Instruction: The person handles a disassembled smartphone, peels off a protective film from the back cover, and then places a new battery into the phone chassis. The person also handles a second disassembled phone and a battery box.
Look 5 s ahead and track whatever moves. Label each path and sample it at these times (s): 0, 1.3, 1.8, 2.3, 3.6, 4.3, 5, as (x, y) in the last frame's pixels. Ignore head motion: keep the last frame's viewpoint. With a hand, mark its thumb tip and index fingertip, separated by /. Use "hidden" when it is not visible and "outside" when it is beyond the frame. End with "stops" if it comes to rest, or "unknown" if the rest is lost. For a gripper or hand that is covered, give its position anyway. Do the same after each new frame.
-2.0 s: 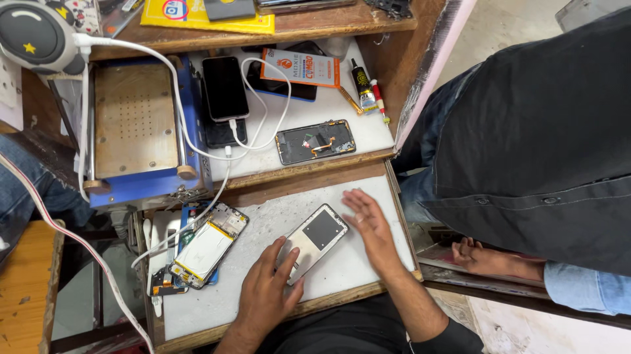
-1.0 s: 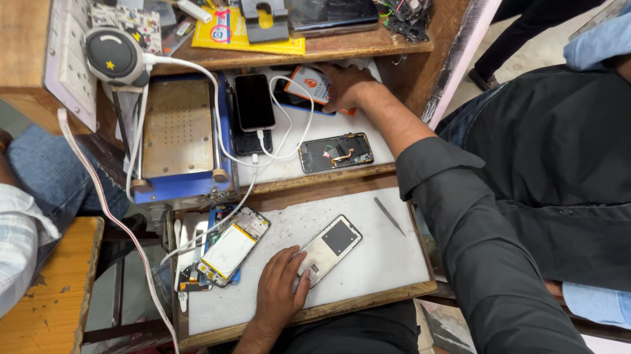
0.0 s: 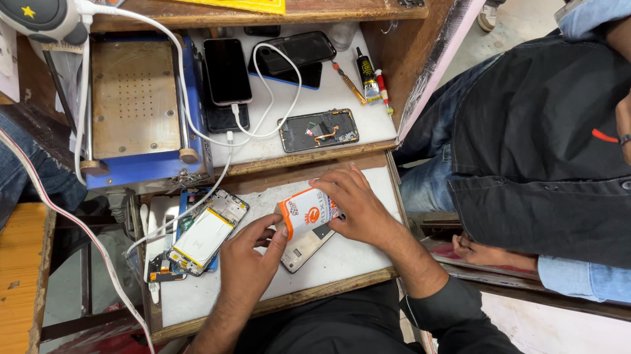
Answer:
open smartphone chassis: (307, 246) (307, 246) (307, 246) (310, 216) (296, 214) (306, 210) (311, 213)
orange and white Moxie box: (314, 209) (340, 101) stops
replacement screen with yellow backing: hidden (273, 244) (255, 259) (268, 256) (254, 250) (262, 254) (301, 230)
left hand: (284, 232)/(276, 219) (271, 277)/(232, 225) (267, 281)/(236, 228) (263, 274)/(285, 239) (266, 265)/(244, 231) (275, 284)/(242, 235) (313, 258)/(286, 216)
right hand: (331, 219)/(313, 182) (311, 233)/(309, 193) (339, 226)/(331, 209) (341, 222)/(342, 202) (322, 231)/(295, 189) (331, 236)/(301, 189) (330, 246)/(298, 193)

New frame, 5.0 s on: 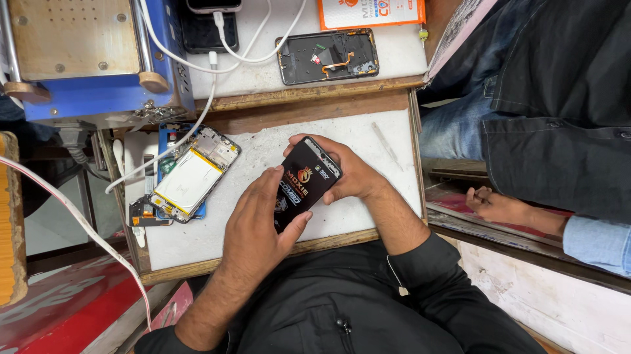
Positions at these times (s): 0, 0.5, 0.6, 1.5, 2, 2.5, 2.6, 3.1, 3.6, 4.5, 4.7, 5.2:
open smartphone chassis: (308, 180) (304, 186) (304, 185) hidden hidden (268, 180) (266, 181) (271, 184) (292, 182) (318, 186) stops
replacement screen with yellow backing: (296, 185) (300, 184) (300, 183) (278, 166) (280, 172) (271, 176) (269, 177) (275, 184) (298, 184) hidden hidden hidden
left hand: (308, 217)/(277, 167) (314, 219)/(286, 174) (313, 216)/(287, 172) (258, 199)/(249, 181) (260, 203)/(253, 185) (229, 196)/(242, 178) (227, 195)/(243, 181) (245, 205)/(249, 189) (270, 226)/(267, 206) (307, 188)/(310, 167) (310, 180)/(313, 159) (313, 184)/(309, 167)
right hand: (328, 205)/(293, 138) (324, 208)/(291, 142) (323, 208)/(289, 140) (316, 152)/(317, 126) (319, 167)/(323, 143) (312, 174)/(310, 158) (311, 177)/(302, 168) (317, 166)/(318, 151) (345, 156)/(339, 148) (354, 140)/(320, 126) stops

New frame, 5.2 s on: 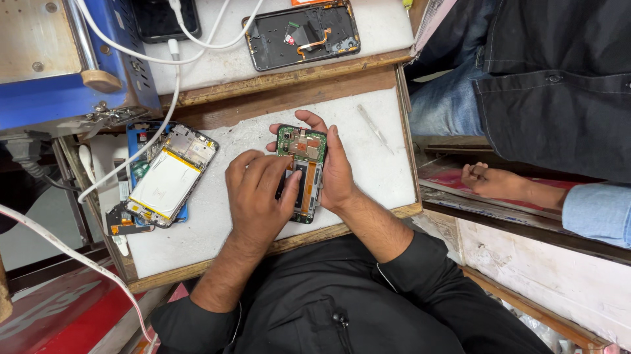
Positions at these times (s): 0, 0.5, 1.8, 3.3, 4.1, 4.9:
left hand: (296, 174)/(288, 157) (294, 178)/(290, 149) (297, 173)/(293, 150) (304, 207)/(291, 174) (282, 184)/(283, 155) (180, 192)/(163, 166)
right hand: (336, 124)/(297, 114) (338, 126)/(299, 115) (337, 125)/(297, 113) (331, 120)/(297, 113) (289, 168)/(287, 108) (308, 151)/(296, 100)

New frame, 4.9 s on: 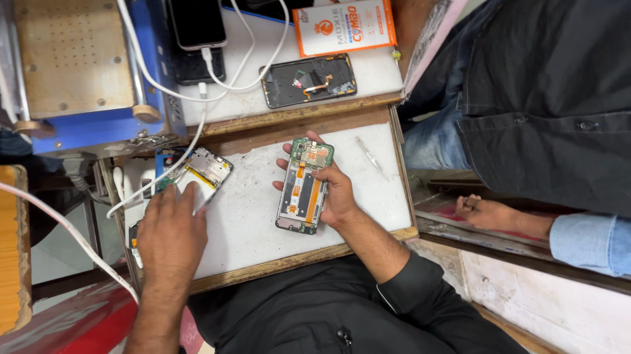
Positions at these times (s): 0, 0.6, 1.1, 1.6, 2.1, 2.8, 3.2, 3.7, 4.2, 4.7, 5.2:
white battery with yellow edges: (191, 195) (236, 210) (254, 201) (232, 217) stops
left hand: (200, 207)/(189, 183) (255, 220)/(242, 177) (267, 210)/(258, 189) (285, 199)/(289, 182) (287, 194)/(291, 183) (290, 196)/(293, 186) (283, 194)/(287, 184) (291, 197)/(290, 189) (285, 200)/(288, 191) (289, 195)/(287, 189) (293, 191)/(284, 179)
right hand: (316, 175)/(307, 132) (318, 186)/(315, 127) (323, 187)/(312, 130) (315, 190)/(307, 134) (314, 190)/(300, 140) (314, 188)/(299, 139) (316, 191)/(301, 140) (314, 195)/(299, 143) (313, 195)/(300, 143) (313, 195)/(298, 144) (318, 191)/(310, 141)

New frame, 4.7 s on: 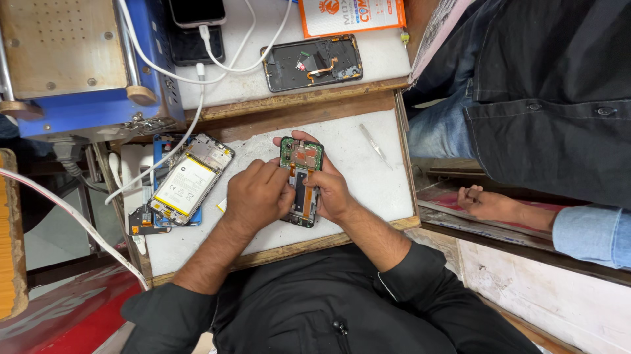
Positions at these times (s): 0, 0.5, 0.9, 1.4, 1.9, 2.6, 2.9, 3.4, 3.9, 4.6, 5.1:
open smartphone chassis: (300, 182) (303, 177) (303, 178) (313, 172) (311, 174) (311, 175) (309, 177) (304, 174) (313, 155) (304, 159) (306, 156)
white battery with yellow edges: (223, 206) (223, 206) (223, 206) (223, 206) (223, 206) (223, 206) (223, 206) (223, 206) (246, 202) (282, 171) (297, 160)
left hand: (284, 184)/(281, 178) (288, 179)/(278, 167) (286, 180)/(285, 170) (281, 176)/(276, 163) (289, 177)/(292, 163) (286, 176)/(283, 172) (269, 183)/(264, 172) (284, 163)/(280, 160) (256, 236)/(246, 199) (283, 198)/(283, 171) (302, 188)/(292, 158)
right hand: (308, 184)/(293, 131) (313, 180)/(304, 128) (313, 181)/(304, 128) (324, 172)/(322, 120) (318, 177)/(314, 123) (302, 168)/(314, 130) (301, 164)/(317, 129) (304, 177)/(304, 126) (323, 170)/(320, 118) (312, 178)/(318, 114) (312, 178)/(321, 114)

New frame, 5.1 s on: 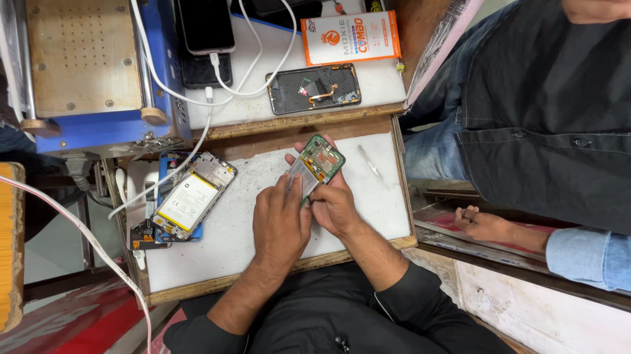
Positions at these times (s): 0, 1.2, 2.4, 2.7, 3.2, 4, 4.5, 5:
open smartphone chassis: (309, 176) (301, 188) (298, 190) (295, 191) (297, 189) (295, 188) (297, 192) (302, 193)
white battery with yellow edges: (300, 180) (298, 191) (302, 196) (293, 192) (298, 198) (305, 207) (292, 207) (299, 204)
left hand: (304, 206)/(296, 178) (294, 211)/(309, 175) (301, 204)/(302, 179) (300, 209)/(304, 181) (299, 211)/(304, 182) (279, 199)/(262, 172) (281, 217)/(281, 208) (287, 221)/(285, 211)
right hand: (314, 197)/(323, 136) (314, 204)/(306, 142) (311, 206)/(300, 144) (311, 207)/(299, 145) (305, 206)/(296, 148) (304, 179)/(292, 148) (302, 175)/(293, 155) (301, 180)/(299, 171)

